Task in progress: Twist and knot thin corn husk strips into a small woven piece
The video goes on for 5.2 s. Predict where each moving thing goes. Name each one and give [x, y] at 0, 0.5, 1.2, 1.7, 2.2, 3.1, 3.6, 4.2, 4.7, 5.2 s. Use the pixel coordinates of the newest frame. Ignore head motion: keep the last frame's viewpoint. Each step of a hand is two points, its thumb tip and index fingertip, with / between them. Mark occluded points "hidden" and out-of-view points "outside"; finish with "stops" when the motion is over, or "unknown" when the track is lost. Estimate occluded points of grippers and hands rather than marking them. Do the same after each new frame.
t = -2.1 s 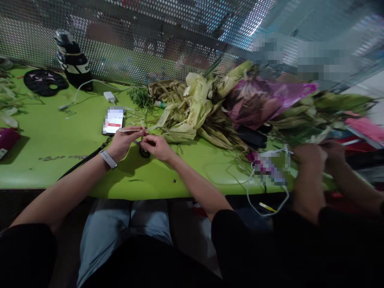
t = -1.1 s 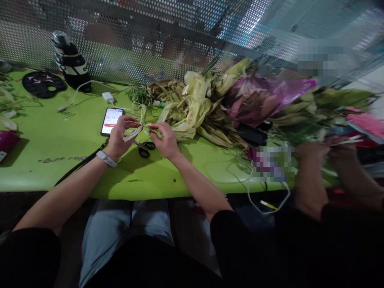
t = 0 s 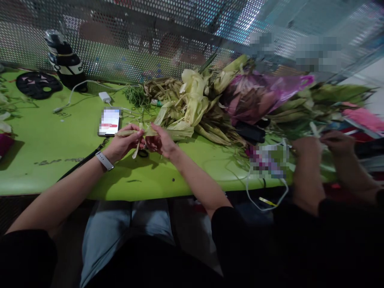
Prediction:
left hand: [143, 133]/[140, 132] [143, 135]/[145, 136] [143, 132]/[143, 132] [140, 129]/[137, 123] [137, 130]/[136, 123] [139, 134]/[141, 129] [142, 134]/[142, 128] [138, 129]/[135, 126] [139, 130]/[135, 127] [138, 129]/[137, 122]
right hand: [151, 122]/[149, 141] [154, 123]/[149, 143] [148, 127]/[147, 139] [137, 137]/[140, 138] [141, 135]/[141, 137] [144, 132]/[146, 133] [145, 131]/[147, 132] [141, 135]/[143, 137] [140, 137]/[142, 139] [149, 130]/[148, 131]

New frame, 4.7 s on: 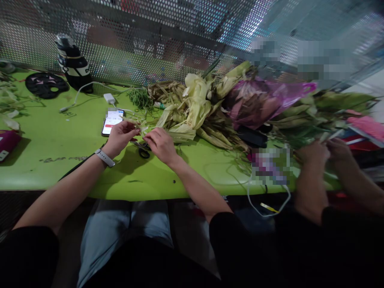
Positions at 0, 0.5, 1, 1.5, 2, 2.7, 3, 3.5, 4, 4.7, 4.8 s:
small woven corn husk piece: [142, 130] [143, 128] [145, 131] [144, 132] [146, 135] [150, 135] [148, 138] [152, 136] [150, 137] [144, 132] [142, 131]
left hand: [142, 130]/[139, 127] [142, 130]/[140, 123] [144, 132]/[142, 130] [142, 129]/[141, 129] [144, 137]/[146, 135] [149, 142]/[147, 125] [151, 142]/[151, 139] [150, 140]/[150, 137] [151, 141]/[152, 138] [143, 129]/[141, 124] [141, 128]/[141, 124]
right hand: [143, 138]/[145, 140] [152, 131]/[151, 132] [155, 128]/[153, 128] [155, 128]/[153, 129] [155, 130]/[151, 128] [152, 128]/[156, 134] [149, 131]/[153, 137] [151, 127]/[154, 133] [149, 128]/[148, 133] [143, 135]/[146, 137] [143, 136]/[145, 138]

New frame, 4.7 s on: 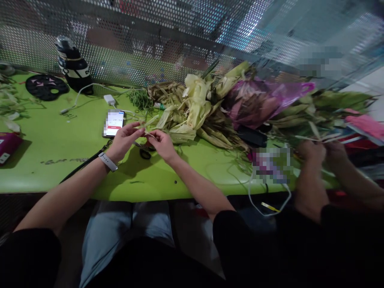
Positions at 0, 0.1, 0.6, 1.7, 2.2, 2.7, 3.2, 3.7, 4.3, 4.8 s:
small woven corn husk piece: [145, 133] [143, 132] [143, 132] [137, 130] [139, 127] [144, 129] [153, 134] [146, 131] [146, 137] [149, 138]
left hand: [144, 130]/[142, 125] [142, 129]/[141, 125] [142, 130]/[137, 127] [136, 123]/[136, 127] [133, 119]/[139, 125] [139, 129]/[143, 128] [150, 143]/[148, 133] [146, 133]/[147, 129] [147, 133]/[146, 133] [148, 139]/[148, 137]
right hand: [145, 136]/[147, 137] [144, 137]/[146, 138] [144, 137]/[145, 138] [145, 139]/[143, 138] [155, 130]/[152, 130] [160, 125]/[157, 124] [158, 124]/[156, 124] [156, 127]/[155, 126] [148, 134]/[149, 136] [149, 134]/[150, 133]

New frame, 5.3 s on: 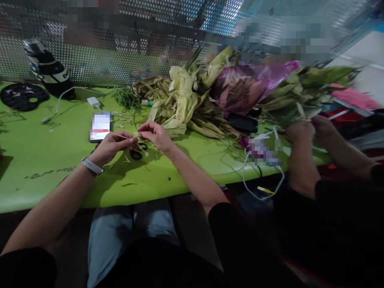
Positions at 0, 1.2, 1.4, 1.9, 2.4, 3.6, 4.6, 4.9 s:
small woven corn husk piece: [136, 140] [116, 126] [120, 128] [128, 137] [129, 137] [122, 126] [133, 143] [132, 140]
left hand: [135, 142]/[135, 140] [117, 122]/[115, 124] [121, 125]/[119, 127] [130, 136]/[128, 134] [130, 138]/[128, 136] [119, 126]/[117, 124] [132, 146]/[129, 142] [132, 144]/[131, 138]
right hand: [138, 133]/[139, 132] [167, 112]/[167, 113] [174, 105]/[171, 109] [175, 101]/[170, 103] [159, 118]/[157, 116] [158, 131]/[157, 125] [167, 122]/[164, 121] [165, 124]/[162, 124]

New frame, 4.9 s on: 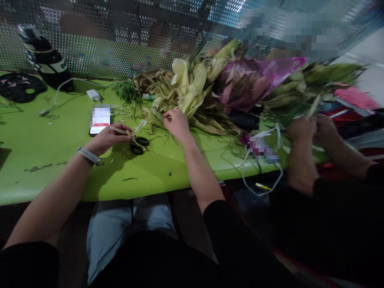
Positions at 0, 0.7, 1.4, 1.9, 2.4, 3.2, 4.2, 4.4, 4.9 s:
small woven corn husk piece: [133, 134] [131, 133] [130, 138] [122, 138] stops
broad pale corn husk leaf: hidden hidden [161, 119] [161, 119] [151, 111] [133, 132] [134, 136] [131, 135] [186, 116]
left hand: [133, 138]/[131, 132] [131, 134]/[128, 131] [129, 124]/[130, 136] [127, 118]/[128, 129] [115, 115]/[122, 125] [131, 129]/[130, 133] [130, 132]/[130, 137] [126, 132]/[127, 134] [89, 109]/[89, 116]

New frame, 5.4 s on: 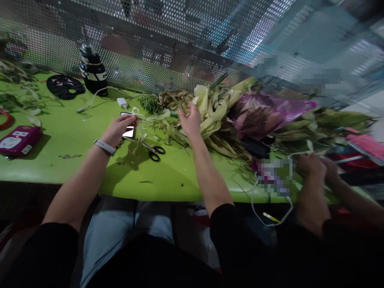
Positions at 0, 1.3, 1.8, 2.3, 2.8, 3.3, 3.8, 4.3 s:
small woven corn husk piece: [141, 142] [141, 142] [141, 142] [141, 142] [141, 142] [152, 138] [153, 131] [159, 122]
black-handled scissors: [153, 151] [153, 151] [153, 151] [153, 151] [154, 149] [163, 146] [166, 138] [177, 141]
thin pale corn husk strip: [147, 117] [157, 125] [164, 132] [160, 135] [139, 110] stops
left hand: [137, 116]/[139, 119] [157, 131]/[155, 123] [155, 138]/[155, 141] [158, 143]/[156, 142] [144, 118]/[142, 119] [141, 116]/[139, 116] [139, 114]/[138, 116] [138, 114]/[135, 115]

